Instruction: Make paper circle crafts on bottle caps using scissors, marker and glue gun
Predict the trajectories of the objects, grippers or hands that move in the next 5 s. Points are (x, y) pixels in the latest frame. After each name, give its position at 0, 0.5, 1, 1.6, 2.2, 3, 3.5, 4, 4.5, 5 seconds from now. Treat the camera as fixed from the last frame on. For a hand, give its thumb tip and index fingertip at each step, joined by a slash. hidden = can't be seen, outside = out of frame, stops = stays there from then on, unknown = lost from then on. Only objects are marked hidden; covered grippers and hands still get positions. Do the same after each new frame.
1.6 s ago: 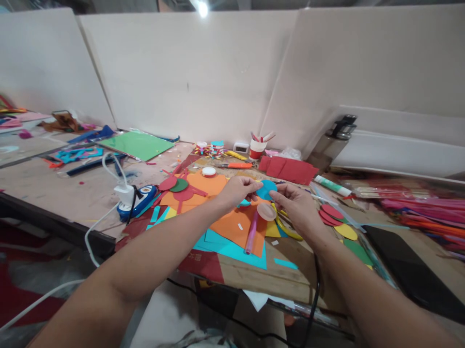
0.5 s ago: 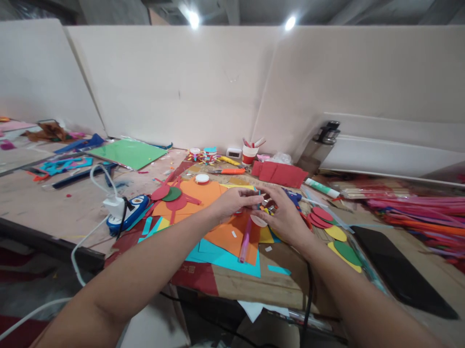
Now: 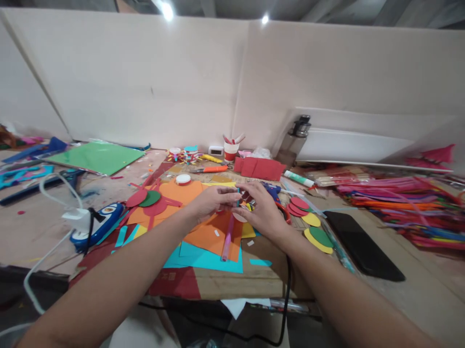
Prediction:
blue paper circle: (240, 195) (237, 202) (227, 190) (219, 187) (221, 186) (222, 185) (223, 185) (222, 188) (238, 197) hidden
yellow paper circle: (318, 244) (318, 244) (318, 244) (318, 244) (318, 244) (314, 239) (318, 235) (322, 231) (259, 201) (239, 193)
green paper circle: (320, 236) (320, 236) (320, 236) (320, 236) (320, 236) (317, 234) (318, 226) (319, 218) (273, 193) (274, 193)
left hand: (244, 196)/(243, 196) (244, 195)/(239, 195) (230, 185)/(224, 187) (222, 181)/(221, 182) (224, 181)/(222, 182) (223, 180)/(225, 181) (225, 182)/(225, 183) (227, 184)/(226, 186) (239, 187)/(242, 193) (241, 193)/(241, 191)
right hand: (231, 208)/(233, 187) (229, 209)/(231, 188) (264, 181)/(261, 179) (317, 236)/(320, 233) (321, 234)/(323, 238) (310, 237)/(319, 237) (318, 234)/(323, 241) (326, 220)/(322, 219) (267, 190)/(270, 188) (276, 185)/(277, 184)

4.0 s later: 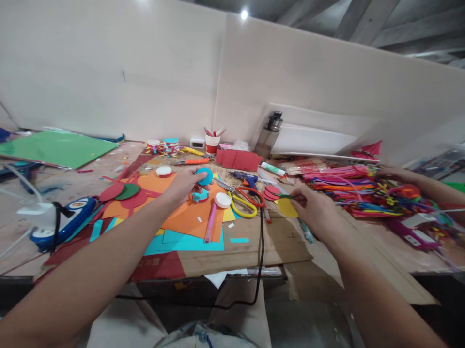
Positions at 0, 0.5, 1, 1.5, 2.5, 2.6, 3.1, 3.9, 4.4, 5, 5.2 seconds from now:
blue paper circle: (204, 177) (218, 184) hidden hidden (222, 180) (223, 181) (221, 182) (206, 171) (205, 170) (209, 173) (205, 169)
yellow paper circle: (288, 207) (237, 184) (219, 178) (213, 174) (224, 178) (225, 178) (223, 179) (206, 169) (205, 168) (209, 170) (205, 168)
green paper circle: (286, 197) (248, 175) (249, 177) (273, 206) stops
yellow-handled scissors: (237, 197) (237, 197) (237, 197) (237, 197) (237, 197) (237, 197) (237, 197) (235, 197) (242, 184) (249, 178) (249, 182)
left hand: (208, 173)/(208, 175) (220, 175)/(223, 180) (222, 180)/(222, 178) (219, 175)/(222, 173) (224, 179)/(219, 183) (224, 179)/(218, 184) (224, 181)/(223, 182) (211, 169)/(204, 169) (210, 169)/(203, 169) (214, 171)/(208, 173) (210, 167)/(203, 171)
right hand: (292, 200)/(290, 199) (245, 176)/(248, 175) (252, 171)/(254, 171) (268, 188)/(269, 189) (227, 184)/(227, 179) (225, 184)/(226, 182) (225, 184)/(225, 182) (240, 202)/(239, 194) (247, 193)/(245, 178) (237, 181)/(239, 171) (238, 183)/(241, 177)

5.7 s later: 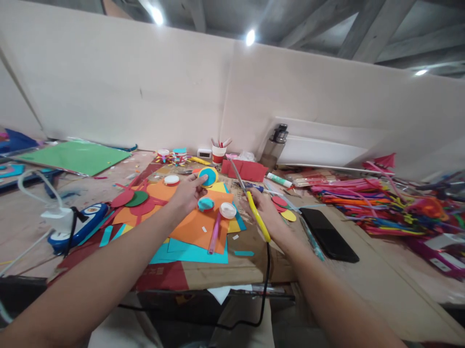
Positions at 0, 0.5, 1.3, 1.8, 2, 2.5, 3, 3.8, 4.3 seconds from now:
blue paper circle: (208, 177) (214, 179) (215, 180) (215, 180) (215, 179) (215, 180) (216, 180) stops
yellow paper circle: (209, 176) (214, 177) (215, 178) (216, 178) (216, 178) (215, 178) (216, 178) stops
yellow-handled scissors: (250, 198) (240, 205) (238, 205) (239, 201) (239, 201) (239, 202) (239, 202) (241, 203) (243, 204)
left hand: (211, 175)/(205, 176) (219, 177)/(212, 175) (219, 178)/(212, 177) (220, 177)/(211, 176) (219, 177)/(211, 177) (219, 177)/(211, 177) (221, 178)/(212, 178) (223, 182)/(213, 179) (223, 182)/(214, 179)
right hand: (238, 201)/(241, 199) (228, 204)/(229, 200) (227, 206)/(228, 201) (227, 205)/(232, 204) (227, 204)/(231, 205) (227, 205)/(231, 206) (228, 204)/(230, 206) (230, 207)/(232, 206) (231, 208)/(235, 209)

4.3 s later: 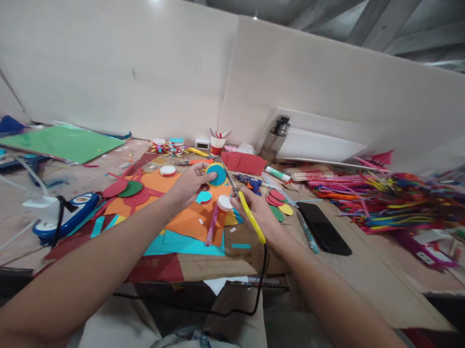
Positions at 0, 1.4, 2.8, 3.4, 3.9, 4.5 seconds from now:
blue paper circle: (217, 175) (213, 180) (218, 174) (202, 159) (217, 173) (217, 174)
yellow paper circle: (216, 173) (213, 178) (218, 172) (203, 157) (217, 171) (217, 172)
yellow-handled scissors: (241, 197) (241, 199) (252, 187) (239, 197) (242, 193) (242, 193)
left hand: (222, 174)/(212, 171) (218, 180)/(215, 174) (224, 174)/(218, 174) (209, 158)/(201, 158) (223, 172)/(218, 170) (224, 172)/(218, 171)
right hand: (229, 201)/(233, 202) (229, 205)/(235, 209) (236, 188)/(240, 183) (226, 201)/(232, 205) (228, 195)/(231, 198) (228, 196)/(231, 199)

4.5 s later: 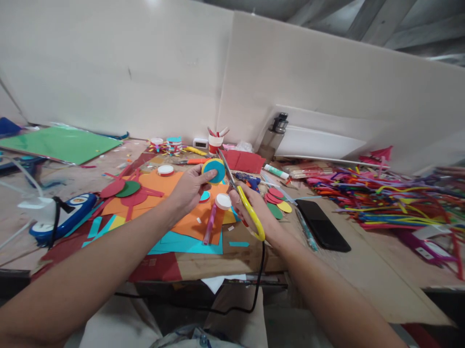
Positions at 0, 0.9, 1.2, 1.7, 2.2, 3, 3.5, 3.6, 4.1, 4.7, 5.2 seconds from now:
blue paper circle: (214, 172) (213, 173) (212, 174) (207, 177) (199, 162) (228, 197) (211, 171) (202, 163) (200, 160) (213, 171) (214, 172)
yellow paper circle: (214, 170) (213, 172) (211, 172) (206, 175) (198, 161) (228, 195) (212, 170) (203, 162) (200, 159) (213, 170) (214, 171)
yellow-handled scissors: (240, 191) (243, 196) (242, 196) (242, 200) (245, 197) (253, 191) (252, 189) (246, 194) (238, 198) stops
left hand: (220, 171)/(215, 170) (219, 174)/(214, 172) (219, 174)/(214, 172) (211, 178)/(209, 175) (205, 163)/(203, 160) (232, 198)/(233, 196) (219, 170)/(215, 170) (210, 162)/(206, 162) (208, 159)/(201, 158) (221, 169)/(217, 170) (223, 171)/(217, 171)
right hand: (226, 194)/(229, 197) (229, 198)/(240, 206) (228, 201)/(241, 207) (228, 204)/(240, 212) (234, 199)/(235, 199) (233, 195)/(240, 183) (235, 190)/(237, 186) (230, 197)/(232, 195) (226, 200)/(231, 205) (226, 193)/(227, 197) (226, 194)/(229, 199)

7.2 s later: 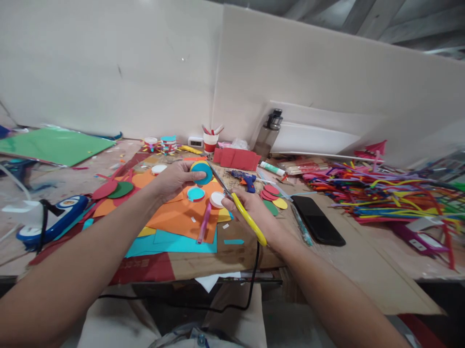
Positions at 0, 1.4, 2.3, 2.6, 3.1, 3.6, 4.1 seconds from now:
blue paper circle: (201, 174) (226, 189) (191, 155) (195, 159) (210, 172) stops
yellow paper circle: (201, 172) (227, 187) (191, 154) (195, 158) (211, 170) stops
yellow-handled scissors: (235, 198) (258, 185) (232, 195) (234, 196) (236, 194) stops
left hand: (208, 174)/(206, 174) (233, 192)/(232, 189) (197, 151)/(190, 153) (203, 156)/(195, 156) (218, 170)/(212, 169) stops
right hand: (220, 199)/(230, 208) (232, 186)/(242, 178) (220, 201)/(223, 203) (221, 198)/(224, 204) (223, 193)/(224, 196) (225, 193)/(227, 199) (223, 197)/(229, 202)

